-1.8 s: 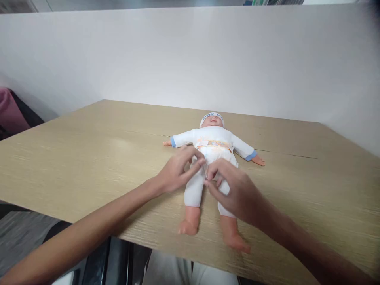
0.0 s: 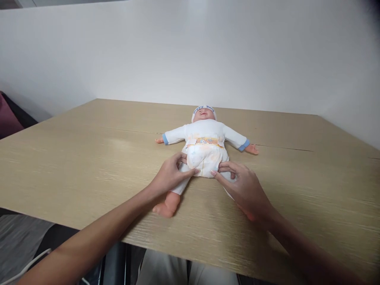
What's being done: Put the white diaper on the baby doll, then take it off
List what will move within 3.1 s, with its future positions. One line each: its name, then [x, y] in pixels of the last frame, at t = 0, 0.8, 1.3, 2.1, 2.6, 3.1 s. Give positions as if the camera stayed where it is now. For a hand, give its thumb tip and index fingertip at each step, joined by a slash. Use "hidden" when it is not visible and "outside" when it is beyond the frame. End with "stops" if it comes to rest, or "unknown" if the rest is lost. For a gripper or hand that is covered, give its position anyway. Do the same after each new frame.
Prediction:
baby doll in white outfit: [205, 145] [205, 145] [205, 145] [206, 145] outside outside
white diaper with orange print: [205, 157] [204, 156] [205, 157] [206, 156] outside outside
left hand: [200, 170]/[191, 163] [204, 167]/[199, 167] [198, 161]/[195, 162] [186, 136]/[179, 134] outside/[171, 269] outside
right hand: [213, 171]/[216, 172] [209, 169]/[211, 174] [213, 171]/[216, 170] [225, 141]/[226, 137] [285, 236]/[265, 207] outside

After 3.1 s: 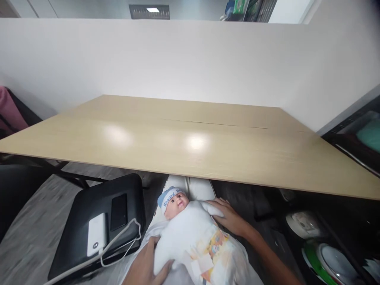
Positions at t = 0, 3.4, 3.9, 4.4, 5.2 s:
baby doll in white outfit: [199, 241] [193, 240] [194, 239] [191, 245] [208, 254]
white diaper with orange print: [218, 257] hidden hidden [198, 187] [198, 187]
left hand: [169, 263]/[167, 248] [230, 282]/[240, 254] [232, 280]/[239, 254] outside/[238, 270] unknown

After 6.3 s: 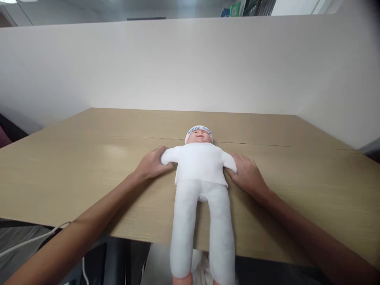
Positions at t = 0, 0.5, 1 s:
baby doll in white outfit: [201, 177] [196, 151] [197, 152]
left hand: [172, 163]/[170, 154] [175, 141]/[169, 130] [170, 143]/[167, 137]
right hand: [228, 166]/[229, 164] [216, 144]/[218, 142] [221, 147]/[220, 139]

